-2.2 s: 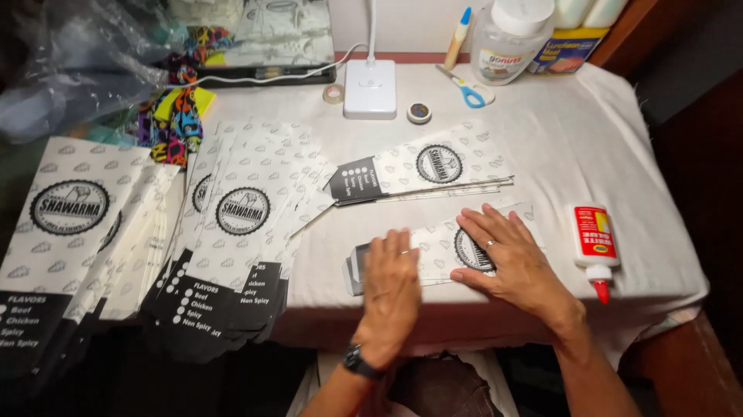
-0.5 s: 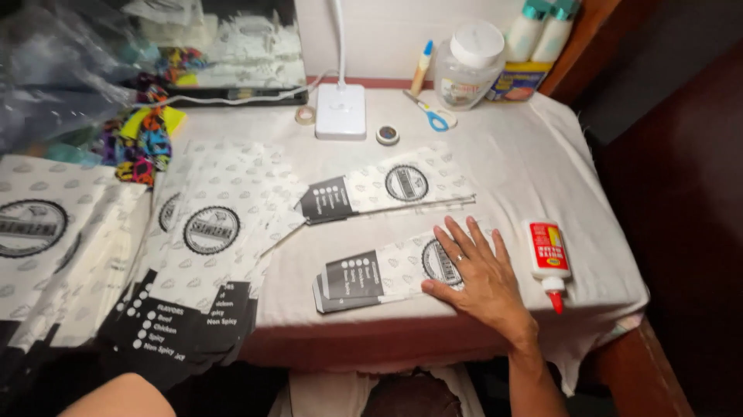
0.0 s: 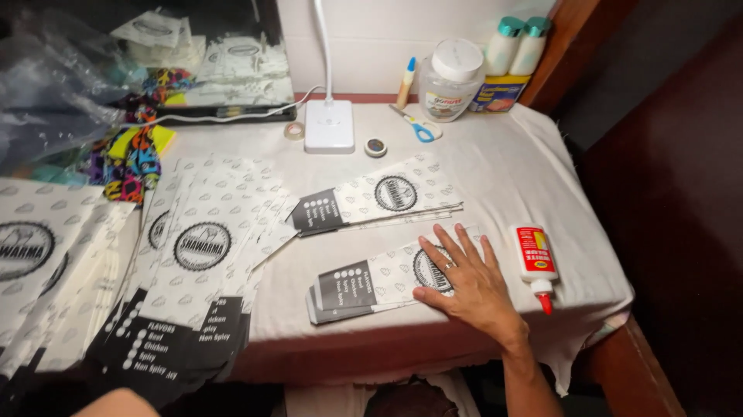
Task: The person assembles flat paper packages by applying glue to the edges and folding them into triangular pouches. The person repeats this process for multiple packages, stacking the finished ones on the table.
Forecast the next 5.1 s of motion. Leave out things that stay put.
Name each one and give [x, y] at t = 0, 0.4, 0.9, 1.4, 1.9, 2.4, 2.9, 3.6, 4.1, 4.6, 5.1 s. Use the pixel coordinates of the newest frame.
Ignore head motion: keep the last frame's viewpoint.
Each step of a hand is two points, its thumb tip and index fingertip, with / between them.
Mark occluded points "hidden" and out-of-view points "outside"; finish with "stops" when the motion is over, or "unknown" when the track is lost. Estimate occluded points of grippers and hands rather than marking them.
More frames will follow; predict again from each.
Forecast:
white glue bottle with red label and nozzle: [536, 259] [536, 259] [536, 259] [536, 259] [536, 259] [536, 259] [536, 259] [538, 255] [558, 269] [540, 269] [535, 265]
black and white shawarma paper pouch: [397, 278] [397, 278] [397, 278] [397, 278] [412, 271] [183, 210] [187, 262] stops
right hand: [410, 292]/[418, 240] [410, 293]/[424, 231] [414, 290]/[430, 227] [400, 333]/[421, 258] [471, 312]/[496, 259] [469, 310]/[487, 262] [429, 308]/[435, 265] [514, 259]/[537, 255] [565, 269]/[572, 252] [536, 274]/[562, 267] [525, 271]/[553, 263]

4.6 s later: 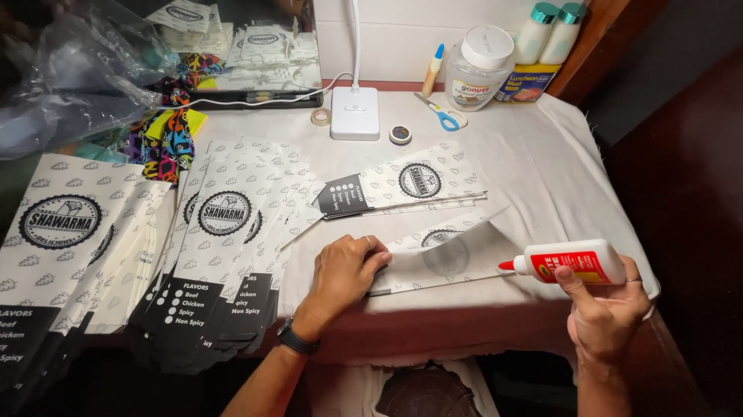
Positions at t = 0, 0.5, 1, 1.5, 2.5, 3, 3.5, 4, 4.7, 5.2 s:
white glue bottle with red label and nozzle: [567, 263] [560, 260] [441, 277] [387, 281] [546, 248] stops
left hand: [387, 255]/[382, 256] [384, 250]/[379, 257] [380, 244]/[377, 254] [379, 241]/[374, 255] [361, 295]/[365, 289] [360, 286]/[364, 280] [357, 282]/[364, 284] [366, 284]/[376, 278] [380, 291]/[383, 280] [377, 278]/[377, 289]
right hand: [561, 269]/[588, 263] [549, 265]/[578, 258] [434, 288]/[455, 269] [390, 288]/[408, 276] [479, 284]/[472, 277] [478, 280]/[474, 275] [478, 279]/[475, 276] [479, 278]/[474, 275] [444, 282]/[447, 277] [445, 279]/[446, 278]

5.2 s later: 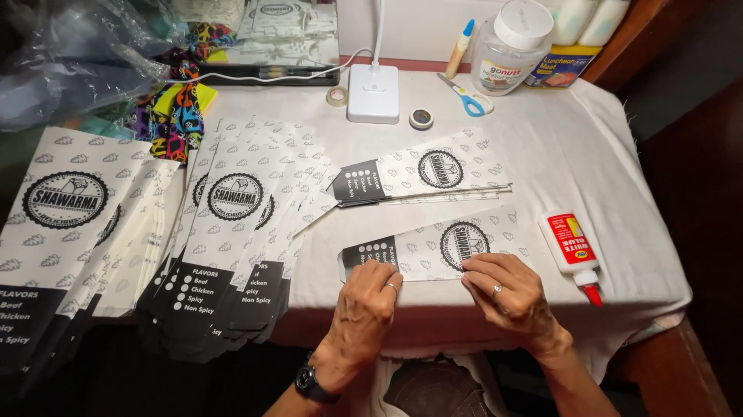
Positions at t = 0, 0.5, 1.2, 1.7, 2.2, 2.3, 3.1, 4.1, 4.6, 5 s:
black and white shawarma paper pouch: [435, 250] [436, 251] [433, 250] [435, 251] [436, 255] [437, 252] [432, 252] [299, 223] [242, 223] [242, 223]
black and white shawarma paper pouch: [413, 175] [413, 175] [413, 175] [413, 175] [413, 175] [413, 175] [413, 175] [413, 175] [425, 230] [433, 249]
left hand: [392, 272]/[393, 284] [397, 286]/[407, 274] [421, 292]/[407, 280] [422, 252]/[415, 242] [380, 275]/[353, 245] [381, 276]/[352, 245] [342, 279]/[343, 244] [259, 244]/[260, 227] [342, 259]/[346, 245] [405, 287]/[405, 264]
right hand: [465, 277]/[467, 276] [466, 277]/[467, 276] [443, 273]/[447, 242] [442, 274]/[449, 222] [415, 283]/[446, 219] [402, 296]/[420, 231] [477, 248]/[504, 207] [482, 205]/[479, 179] [485, 256]/[469, 246] [541, 253]/[545, 243]

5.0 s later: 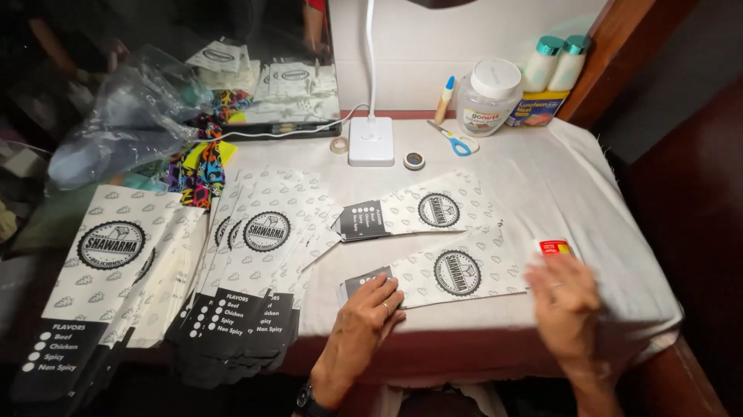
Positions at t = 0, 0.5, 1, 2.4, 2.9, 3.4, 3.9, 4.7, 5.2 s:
white glue bottle with red label and nozzle: [558, 262] [578, 271] [570, 273] [569, 275] [612, 279] [561, 263] [565, 254] [401, 305] [558, 249]
black and white shawarma paper pouch: [430, 279] [440, 277] [428, 279] [426, 275] [422, 277] [423, 281] [422, 267] [412, 248] [425, 274]
left hand: [405, 314]/[403, 293] [396, 307]/[411, 292] [400, 300]/[393, 290] [404, 312]/[407, 310] [389, 299]/[390, 303] [385, 283]/[388, 285] [375, 280]/[371, 285] [367, 271]/[372, 279] [403, 320]/[404, 298]
right hand: [529, 278]/[531, 268] [563, 275]/[591, 265] [557, 275]/[584, 265] [560, 280]/[588, 268] [601, 284]/[611, 269] [565, 266]/[589, 263] [562, 253]/[586, 253] [410, 311]/[423, 295] [566, 241]/[582, 227]

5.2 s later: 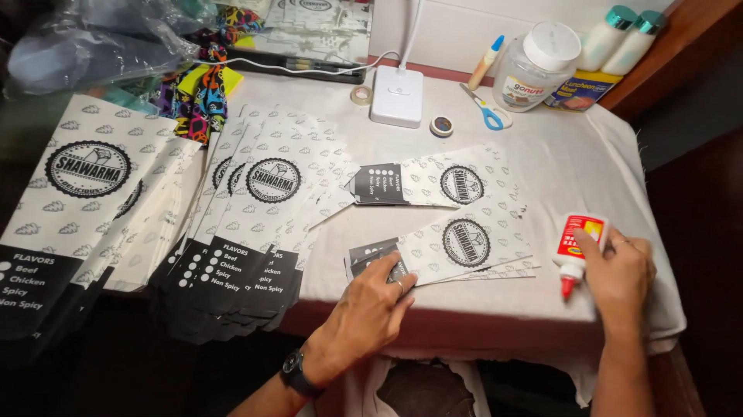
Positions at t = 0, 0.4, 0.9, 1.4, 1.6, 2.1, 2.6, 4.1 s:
white glue bottle with red label and nozzle: [579, 246] [587, 253] [587, 253] [587, 253] [587, 253] [587, 253] [587, 253] [641, 277]
black and white shawarma paper pouch: [439, 251] [436, 252] [434, 252] [324, 216] [260, 211] [272, 213] stops
left hand: [411, 297]/[413, 273] [410, 301]/[416, 279] [411, 311]/[400, 270] [272, 244]/[272, 234] [213, 237]/[210, 214] [448, 279]/[448, 254] [446, 271]/[445, 253] [451, 277]/[436, 263]
right hand: [589, 238]/[608, 226] [426, 326]/[435, 265] [501, 285]/[529, 236] [511, 296]/[509, 246] [503, 294]/[498, 251] [505, 287]/[512, 266] [597, 262]/[626, 256] [653, 278]/[646, 271]

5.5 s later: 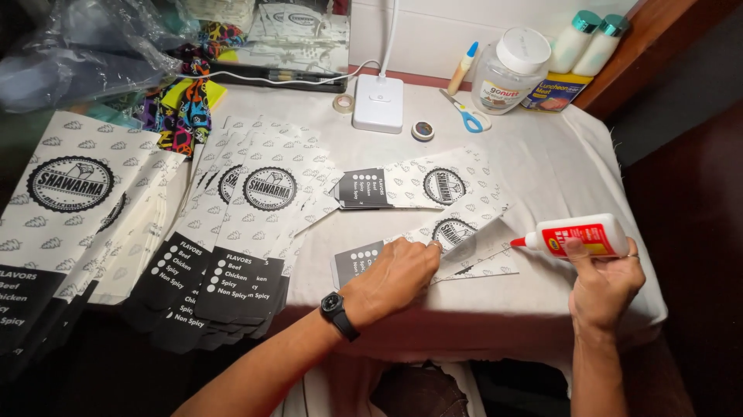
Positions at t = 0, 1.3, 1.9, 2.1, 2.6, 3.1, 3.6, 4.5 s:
white glue bottle with red label and nozzle: [577, 239] [570, 239] [590, 254] [590, 254] [590, 254] [590, 254] [590, 254] [625, 272]
black and white shawarma paper pouch: [430, 255] [428, 252] [429, 250] [426, 253] [421, 282] [421, 284] [227, 214] [219, 219]
left hand: [409, 262]/[419, 269] [428, 258]/[415, 265] [419, 304]/[419, 259] [371, 320]/[357, 264] [391, 305]/[423, 280] [413, 300]/[423, 289] [208, 223]/[182, 196] [409, 288]/[395, 285]
right hand: [571, 238]/[598, 240] [578, 233]/[581, 234] [442, 321]/[449, 262] [499, 303]/[516, 249] [535, 290]/[540, 249] [499, 298]/[499, 254] [536, 277]/[540, 255] [635, 279]/[625, 273]

